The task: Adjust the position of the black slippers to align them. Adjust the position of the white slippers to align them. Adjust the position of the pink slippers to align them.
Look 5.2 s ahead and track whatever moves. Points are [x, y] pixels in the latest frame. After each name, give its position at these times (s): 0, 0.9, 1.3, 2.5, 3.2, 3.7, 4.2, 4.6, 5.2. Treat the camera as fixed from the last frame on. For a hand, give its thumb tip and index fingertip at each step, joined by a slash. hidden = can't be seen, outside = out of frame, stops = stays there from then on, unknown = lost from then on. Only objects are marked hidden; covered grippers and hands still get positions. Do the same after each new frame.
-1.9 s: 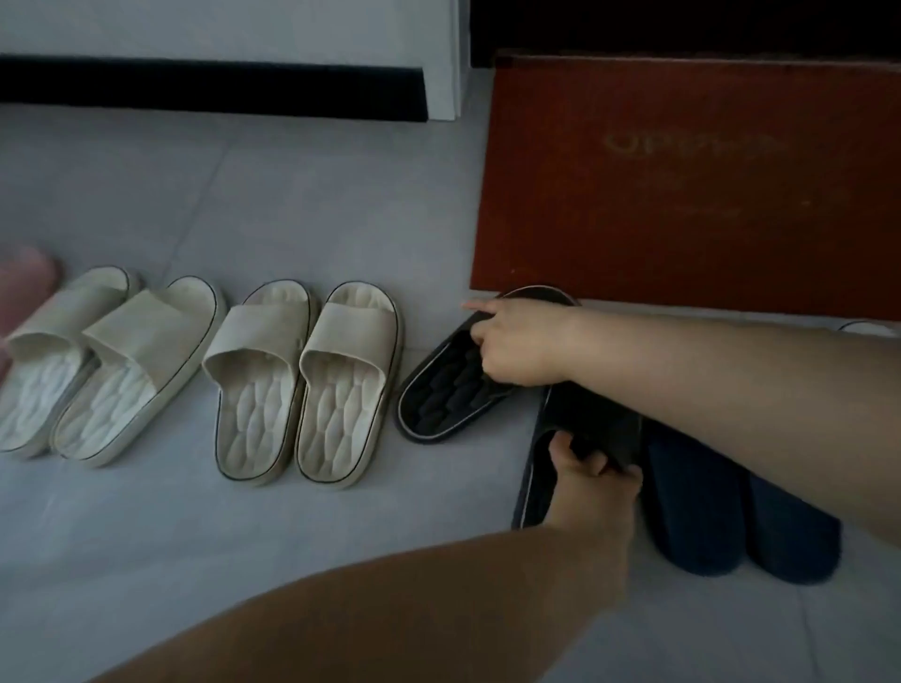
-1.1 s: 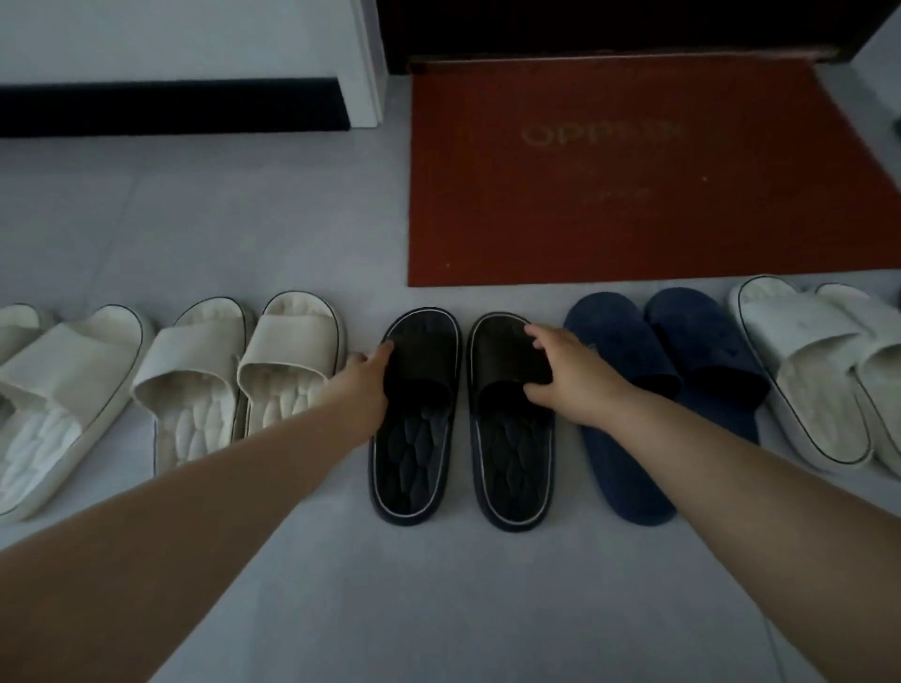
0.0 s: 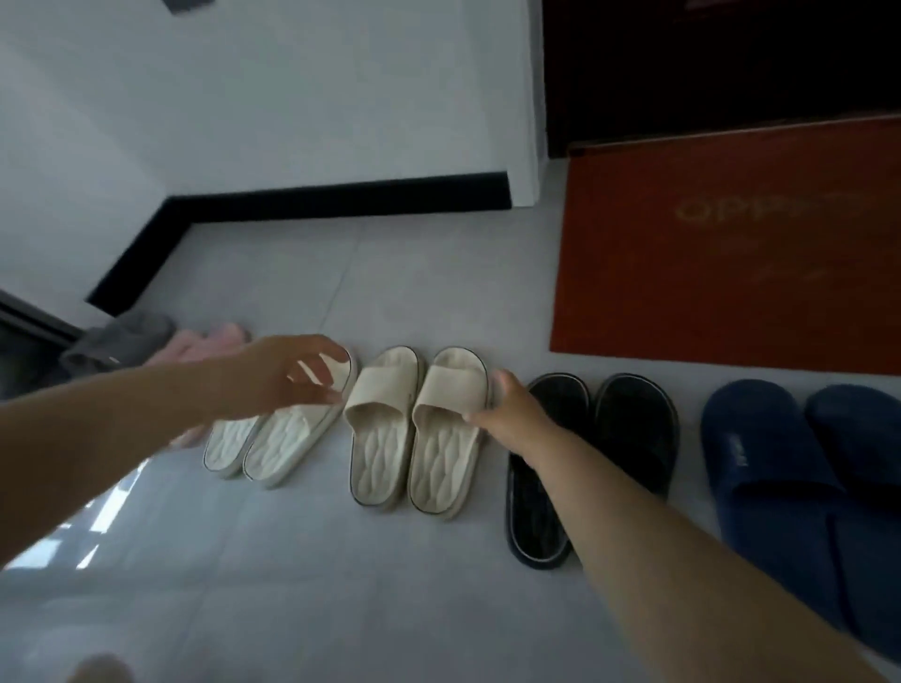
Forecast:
white quilted slipper: [237, 430] [237, 430] [241, 409] stops
pink slipper: [172, 352] [172, 352] [172, 352] [172, 352] [159, 393] [157, 386] [146, 380] [128, 375] [128, 375]
pink slipper: [214, 349] [214, 349] [214, 349] [214, 349] [196, 389] [204, 386] [207, 390] [203, 395] [171, 396]
gray perforated slipper: [120, 345] [120, 345] [120, 345] [120, 345] [120, 345] [120, 345] [120, 345] [99, 364] [85, 372]
left hand: [356, 408]/[357, 374] [249, 420]/[262, 379] [240, 389]/[257, 371] [112, 371]/[125, 359] [157, 369]/[172, 352] [158, 372]/[175, 347] [154, 368]/[174, 346] [116, 359]/[126, 335] [106, 370]/[109, 339]
right hand: [462, 416]/[485, 370] [287, 448]/[302, 406] [291, 385]/[323, 377] [205, 364]/[216, 352] [188, 396]/[205, 360] [202, 386]/[221, 353] [213, 376]/[229, 360] [202, 390]/[219, 365] [154, 419]/[165, 388]

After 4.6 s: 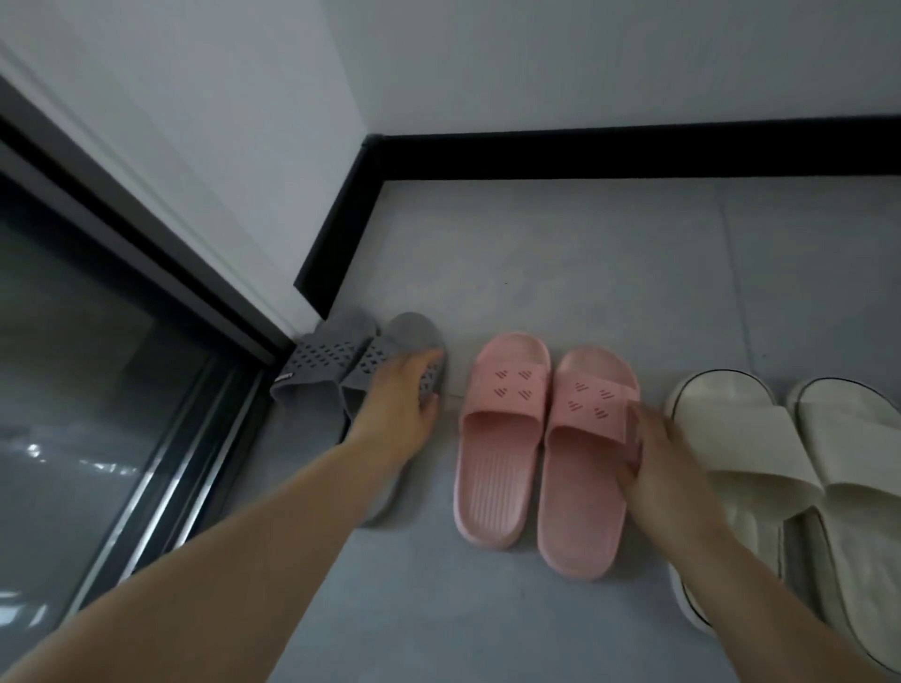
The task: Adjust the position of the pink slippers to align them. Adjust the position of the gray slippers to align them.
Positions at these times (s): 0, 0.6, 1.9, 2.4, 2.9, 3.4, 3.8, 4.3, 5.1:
white quilted slipper: [735, 486] [735, 486] [735, 486] [735, 486] [731, 499] [713, 516] [717, 514] [710, 508] [710, 498]
white quilted slipper: [852, 500] [852, 500] [852, 500] [852, 500] [867, 518] [848, 536] [849, 534] [841, 528] [839, 505]
gray perforated slipper: [317, 380] [312, 382] [292, 399] [314, 368] [314, 368] [314, 368] [314, 368] [314, 368] hidden
left hand: [431, 393]/[433, 349] [381, 407]/[367, 353] [308, 416]/[319, 371] [381, 404]/[375, 358] [746, 487]/[735, 394] [760, 514]/[723, 410] [769, 509]/[718, 412] [760, 496]/[717, 406] outside
right hand: [620, 457]/[625, 409] [522, 506]/[513, 447] [495, 507]/[510, 436] [594, 528]/[578, 499] [851, 517]/[875, 435] outside/[861, 448] outside outside outside

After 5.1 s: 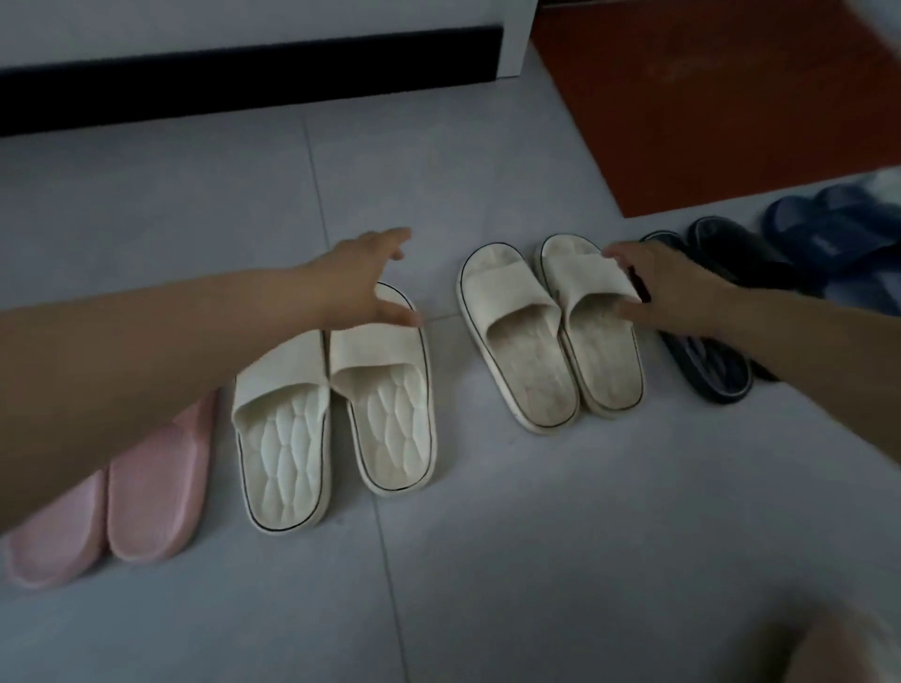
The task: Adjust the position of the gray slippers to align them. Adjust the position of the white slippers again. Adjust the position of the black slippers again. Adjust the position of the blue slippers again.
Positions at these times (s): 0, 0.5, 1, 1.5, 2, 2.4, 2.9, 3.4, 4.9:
black slipper with white trim: [700, 338] [700, 338] [700, 338] [700, 338] [662, 324] [679, 324] [674, 300] stops
black slipper with white trim: [753, 268] [753, 268] [753, 268] [753, 268] [733, 300] [741, 303] [738, 287] stops
off-white quilted slipper: [517, 335] [528, 332] [510, 357] [517, 332] [517, 332] [517, 332] [517, 332] [517, 332] hidden
left hand: [422, 324]/[410, 230] [524, 311]/[526, 272] [486, 355]/[474, 291] [695, 297]/[656, 241] [669, 310]/[631, 264] [685, 310]/[645, 274] [873, 241]/[815, 230] outside/[850, 216] outside
right hand: [615, 309]/[600, 256] [609, 308]/[583, 237] [597, 324]/[565, 255] [768, 294]/[753, 236] [774, 282]/[754, 237] [787, 294]/[760, 243] outside outside outside

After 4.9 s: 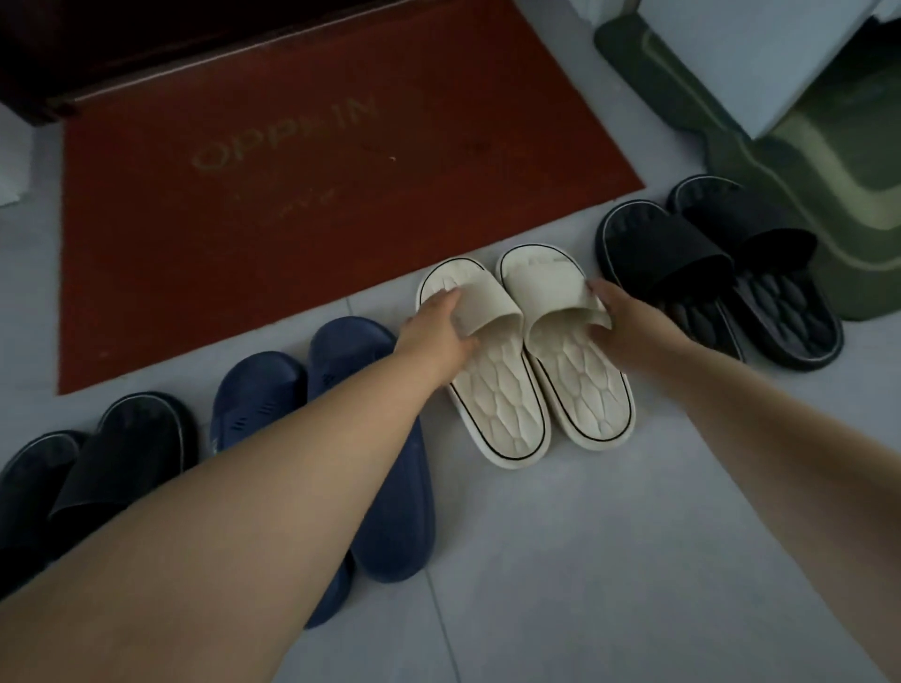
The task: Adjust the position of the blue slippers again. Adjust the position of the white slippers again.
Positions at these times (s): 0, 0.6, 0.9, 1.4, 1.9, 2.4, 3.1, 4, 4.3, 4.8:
cream slipper with black trim: [484, 360] [489, 380] [491, 391] [497, 396] [497, 396] [497, 396] [482, 390] [478, 386] stops
cream slipper with black trim: [566, 345] [569, 360] [573, 369] [577, 373] [577, 373] [577, 373] [559, 363] [552, 364] [557, 357] [550, 343]
black quilted slipper: [666, 282] [666, 282] [666, 282] [670, 304] [658, 309] [653, 295] stops
black quilted slipper: [757, 268] [757, 268] [757, 268] [769, 256] [745, 254] [734, 269] [734, 269] [734, 269] [734, 269] [736, 255]
left hand: [481, 331]/[456, 277] [469, 360]/[462, 305] [474, 371]/[463, 313] [545, 394]/[532, 318] [556, 406]/[560, 329] [551, 405]/[538, 320] [458, 363]/[437, 315] [460, 358]/[441, 313] [462, 356]/[445, 312] [477, 371]/[451, 317]
right hand: [588, 325]/[592, 275] [611, 323]/[599, 288] [593, 351]/[590, 301] [705, 297]/[692, 279] [676, 295]/[692, 261] [676, 311]/[662, 294] [593, 334]/[583, 287] [577, 370]/[566, 304] [581, 355]/[572, 294] [694, 293]/[668, 274]

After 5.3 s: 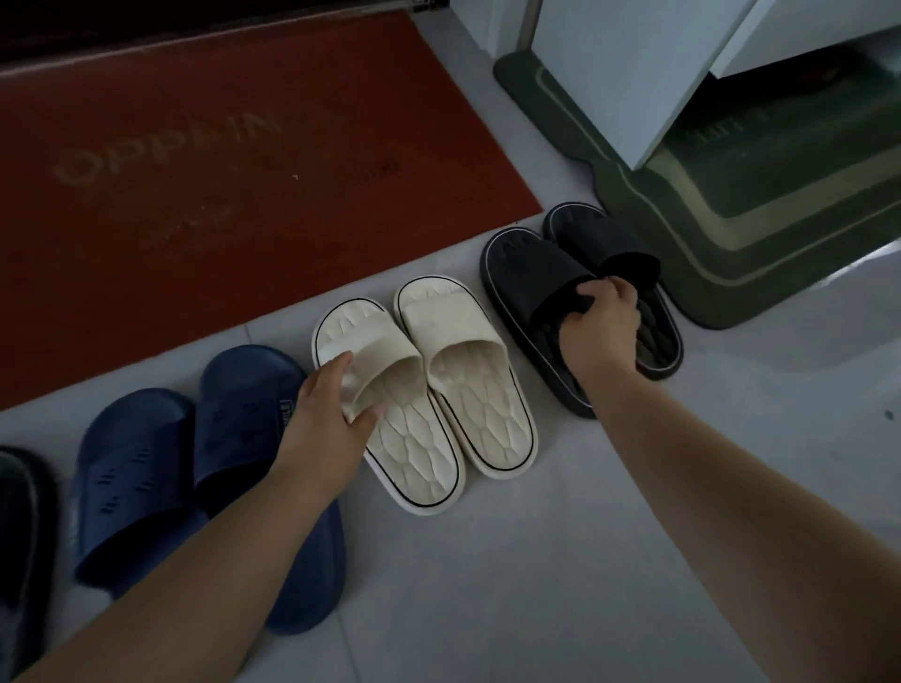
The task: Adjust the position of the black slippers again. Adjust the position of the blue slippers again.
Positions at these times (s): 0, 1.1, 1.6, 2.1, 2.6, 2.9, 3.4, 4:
black slipper with white trim: [21, 549] [21, 549] [21, 549] [21, 549] [21, 549] outside outside outside
navy blue slipper: [138, 500] [156, 545] [139, 515] [155, 513] [143, 515] stops
navy blue slipper: [265, 482] [258, 494] [249, 467] [259, 461] [218, 473] stops
cream slipper with black trim: [389, 404] [377, 387] stops
black quilted slipper: [546, 317] [529, 308] stops
black quilted slipper: [617, 282] [553, 250] [553, 250] [553, 250] [553, 250] [553, 250] [553, 250] hidden
left hand: [381, 400]/[350, 343] [157, 530]/[135, 451] [106, 493]/[77, 431] [122, 490]/[100, 437] outside outside outside outside
right hand: [581, 316]/[582, 285] [296, 498]/[292, 437] [277, 440]/[269, 376] [297, 429]/[271, 372] outside outside outside outside

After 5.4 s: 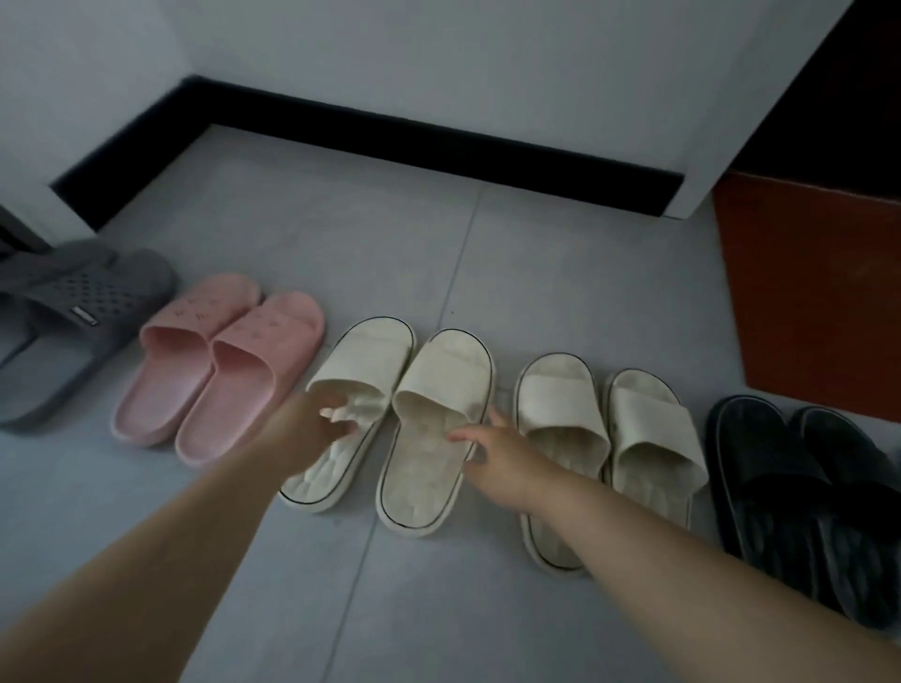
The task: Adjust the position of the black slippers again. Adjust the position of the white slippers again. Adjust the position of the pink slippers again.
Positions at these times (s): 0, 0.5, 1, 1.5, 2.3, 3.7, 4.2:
white quilted slipper: [349, 408] [346, 397] [319, 401] [319, 401] [331, 408] [403, 428] [403, 428]
white quilted slipper: [436, 430] [436, 430] [436, 430] [436, 430] [425, 423] [471, 436] [471, 436]
pink slipper: [186, 356] [186, 356] [183, 338] [161, 354] [170, 359] hidden hidden
left hand: [351, 426]/[355, 403] [394, 412]/[390, 386] [208, 359]/[163, 308] [182, 333]/[165, 305] [310, 376]/[322, 346] [748, 531]/[752, 465] [768, 510]/[751, 445]
right hand: [460, 458]/[439, 424] [448, 450]/[433, 411] [354, 437]/[326, 375] [363, 467]/[350, 396] [443, 435]/[437, 402] [849, 599]/[824, 542] [831, 577]/[830, 499]

